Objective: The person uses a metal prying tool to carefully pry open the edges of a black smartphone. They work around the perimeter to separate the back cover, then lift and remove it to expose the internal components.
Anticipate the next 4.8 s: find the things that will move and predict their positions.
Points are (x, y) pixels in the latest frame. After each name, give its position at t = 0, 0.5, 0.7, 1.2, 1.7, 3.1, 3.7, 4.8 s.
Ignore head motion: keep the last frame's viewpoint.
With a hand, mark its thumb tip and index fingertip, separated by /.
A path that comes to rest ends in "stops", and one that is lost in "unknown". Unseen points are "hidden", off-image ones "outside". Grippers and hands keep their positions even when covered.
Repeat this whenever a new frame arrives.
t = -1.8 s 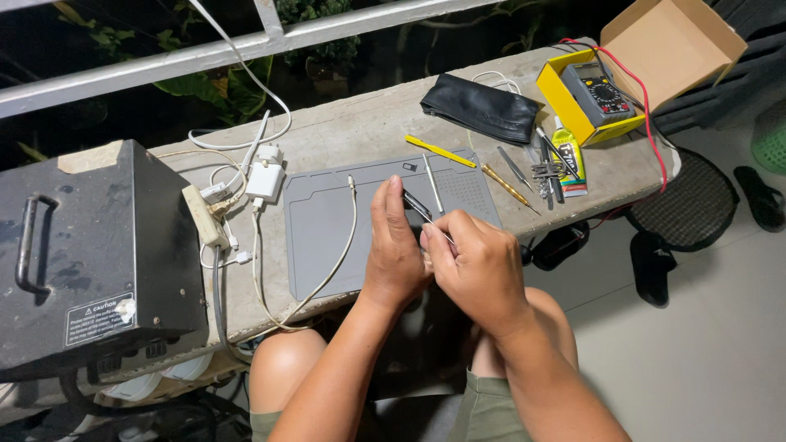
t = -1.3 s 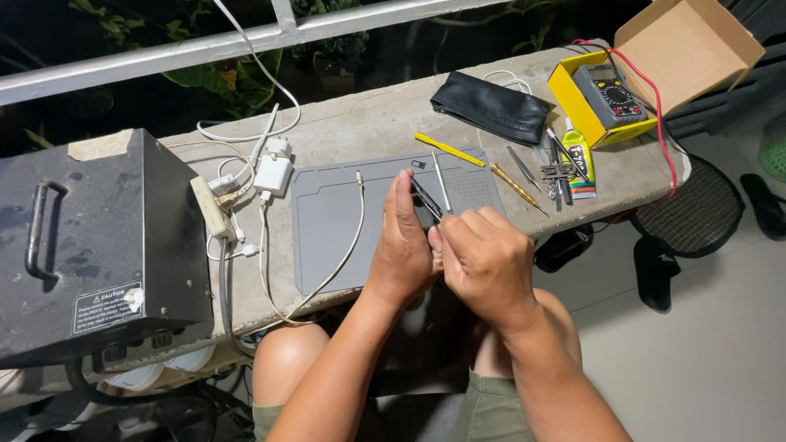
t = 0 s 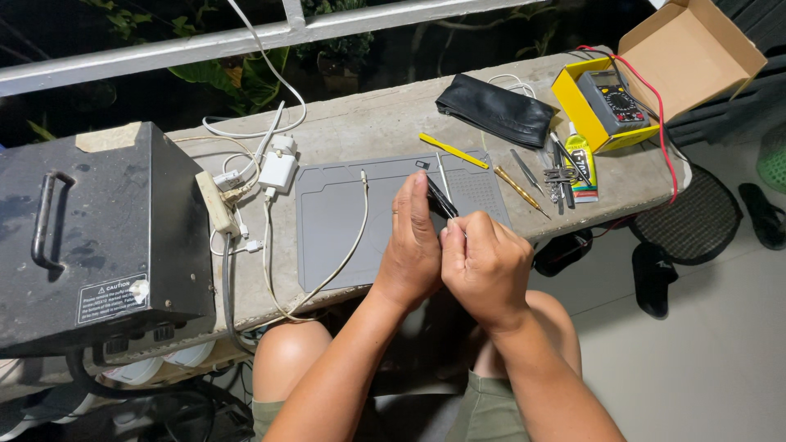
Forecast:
black smartphone: (440, 200) (441, 196) (431, 192) (449, 208) (463, 217) (462, 219) (468, 221) (468, 222)
thin metal prying tool: (448, 216) (462, 215) (449, 217) (471, 206) (483, 206) hidden (496, 190) (496, 190)
left hand: (444, 222)/(419, 180) (445, 222)/(418, 171) (443, 219)/(403, 164) (452, 236)/(430, 173) (463, 242)/(453, 180) (461, 239)/(455, 184) (464, 240)/(461, 185) (463, 242)/(462, 185)
right hand: (456, 221)/(456, 233) (455, 211)/(461, 220) (455, 211)/(451, 212) (469, 203)/(470, 196) (476, 202)/(476, 201) (470, 196)/(472, 196) (481, 192)/(483, 191) (479, 192)/(484, 191)

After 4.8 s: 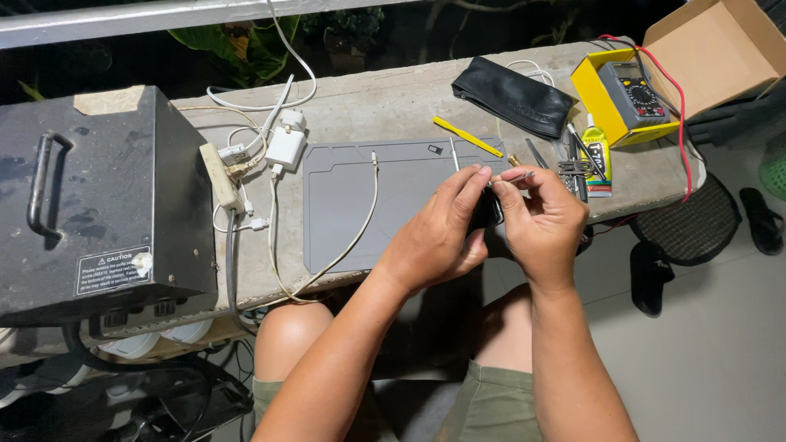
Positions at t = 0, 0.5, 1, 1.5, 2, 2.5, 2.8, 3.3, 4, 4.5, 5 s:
black smartphone: (488, 209) (488, 208) (478, 204) (475, 201) (479, 205) (487, 220) (490, 222) (487, 215) (465, 198) (471, 203) (483, 212)
thin metal prying tool: (518, 177) (506, 179) (499, 181) (499, 181) (513, 185) (526, 188) (529, 190) (525, 197) (516, 196) (509, 195) (520, 190)
left hand: (478, 229)/(486, 169) (478, 230)/(483, 169) (469, 230)/(475, 168) (459, 227)/(471, 169) (462, 230)/(473, 173) (475, 242)/(487, 185) (480, 243)/(492, 186) (478, 237)/(483, 179) (450, 224)/(453, 164) (458, 228)/(460, 167) (473, 238)/(477, 179)
right hand: (500, 178)/(505, 178) (500, 176)/(505, 176) (493, 180)/(495, 176) (494, 180)/(499, 178) (505, 182)/(505, 183) (517, 188)/(518, 179) (521, 187)/(523, 180) (510, 204)/(513, 194) (519, 190)/(517, 186) (507, 190)/(507, 190) (510, 185)/(507, 182)

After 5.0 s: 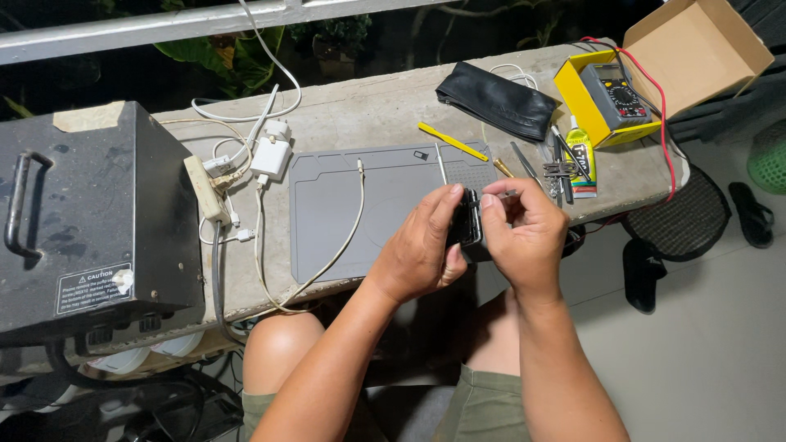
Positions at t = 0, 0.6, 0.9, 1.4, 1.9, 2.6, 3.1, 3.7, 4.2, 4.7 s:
black smartphone: (464, 219) (467, 221) (432, 193) (394, 196) (394, 204) (386, 201) (377, 197) (374, 196) (375, 195) (378, 190)
thin metal prying tool: (500, 196) (493, 180) (499, 191) (420, 216) (408, 224) (411, 239) (403, 228) (400, 227) (400, 223) (395, 214)
left hand: (456, 244)/(457, 187) (456, 246)/(458, 189) (424, 217)/(405, 158) (388, 189)/(356, 137) (385, 186)/(366, 147) (369, 188)/(349, 154) (356, 183)/(343, 155) stops
right hand: (490, 191)/(487, 188) (500, 180)/(493, 175) (501, 191)/(494, 187) (430, 217)/(423, 216) (417, 226)/(408, 227) (420, 248)/(423, 253) (412, 237)/(414, 248) (412, 233)/(410, 245) (412, 229)/(408, 237) (406, 222)/(402, 224)

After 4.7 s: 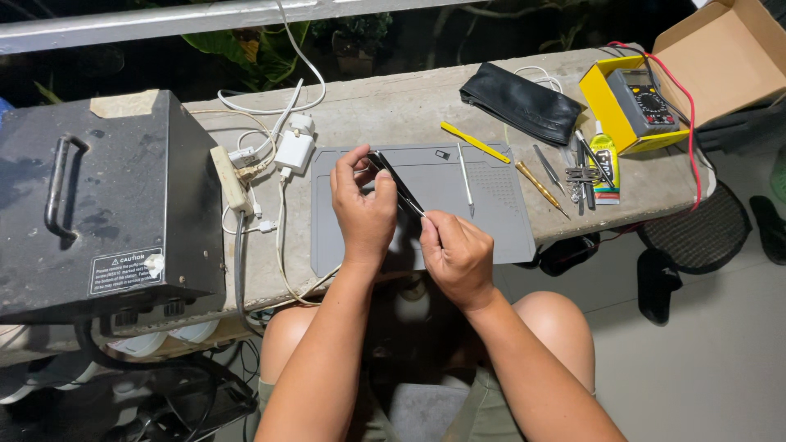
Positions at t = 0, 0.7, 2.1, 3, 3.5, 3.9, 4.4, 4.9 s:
black smartphone: (399, 185) (398, 185) (350, 166) (331, 172) (330, 172) (340, 176) (345, 176) (351, 178)
left hand: (380, 174)/(363, 150) (379, 171)/(361, 148) (322, 154)/(304, 138) (293, 160)/(276, 144) (294, 162)/(277, 144) (303, 162)/(287, 146) (309, 164)/(293, 146) (321, 163)/(302, 139)
right hand: (428, 218)/(423, 219) (427, 211)/(423, 209) (437, 200)/(431, 201) (395, 206)/(398, 206) (408, 193)/(407, 196) (431, 180)/(423, 184) (441, 180)/(439, 184) (454, 177)/(448, 174)

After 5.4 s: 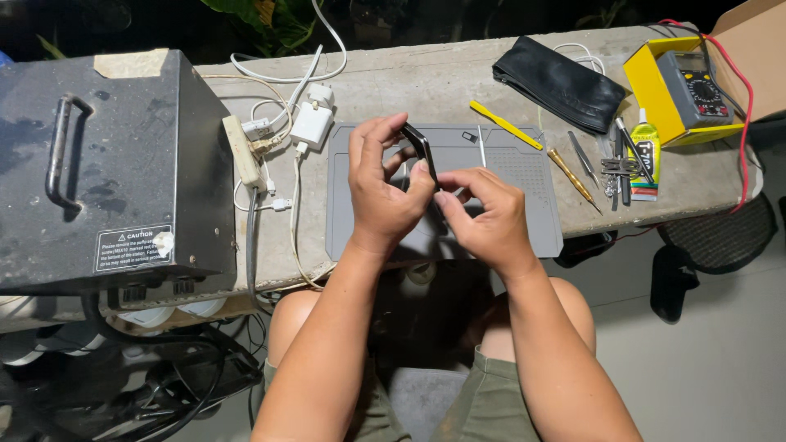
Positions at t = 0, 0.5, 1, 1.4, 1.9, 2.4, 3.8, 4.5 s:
left hand: (423, 162)/(402, 116) (437, 166)/(415, 118) (448, 172)/(417, 115) (441, 172)/(409, 117) (430, 170)/(396, 122) (430, 170)/(393, 123) (436, 165)/(400, 116) (414, 173)/(389, 121)
right hand: (439, 191)/(436, 181) (449, 186)/(446, 173) (451, 186)/(449, 176) (448, 192)/(444, 176) (448, 199)/(436, 190) (446, 202)/(436, 192) (450, 203)/(446, 191) (435, 211)/(434, 197)

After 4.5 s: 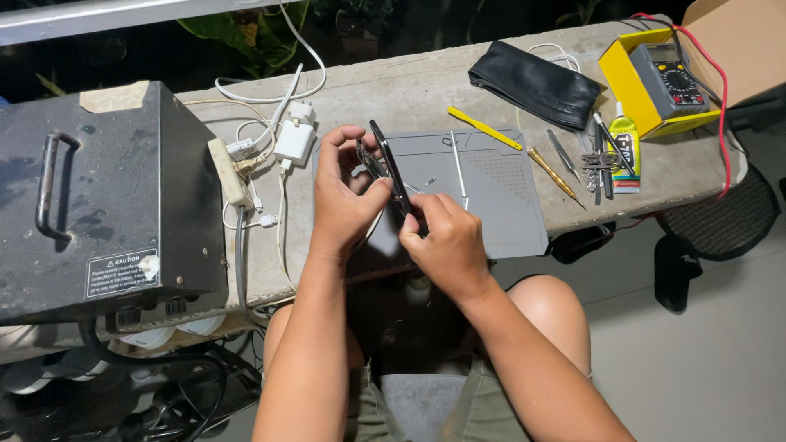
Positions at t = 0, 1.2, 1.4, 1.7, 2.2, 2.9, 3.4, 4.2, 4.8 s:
black smartphone: (393, 174) (388, 176) (390, 170) (393, 169) (398, 170) (409, 172) (409, 191) (404, 202) (396, 194)
left hand: (389, 182)/(361, 134) (378, 180)/(349, 134) (391, 179)/(358, 136) (395, 178)/(362, 137) (405, 176)/(370, 133) (368, 150)/(366, 118) (378, 176)/(410, 135) (369, 204)/(396, 135) (367, 195)/(377, 137)
right hand: (414, 218)/(412, 205) (412, 215)/(409, 205) (421, 212)/(416, 202) (423, 211)/(417, 202) (426, 208)/(423, 198) (433, 208)/(428, 197) (442, 218)/(435, 212) (442, 225)/(433, 218) (436, 213)/(426, 206)

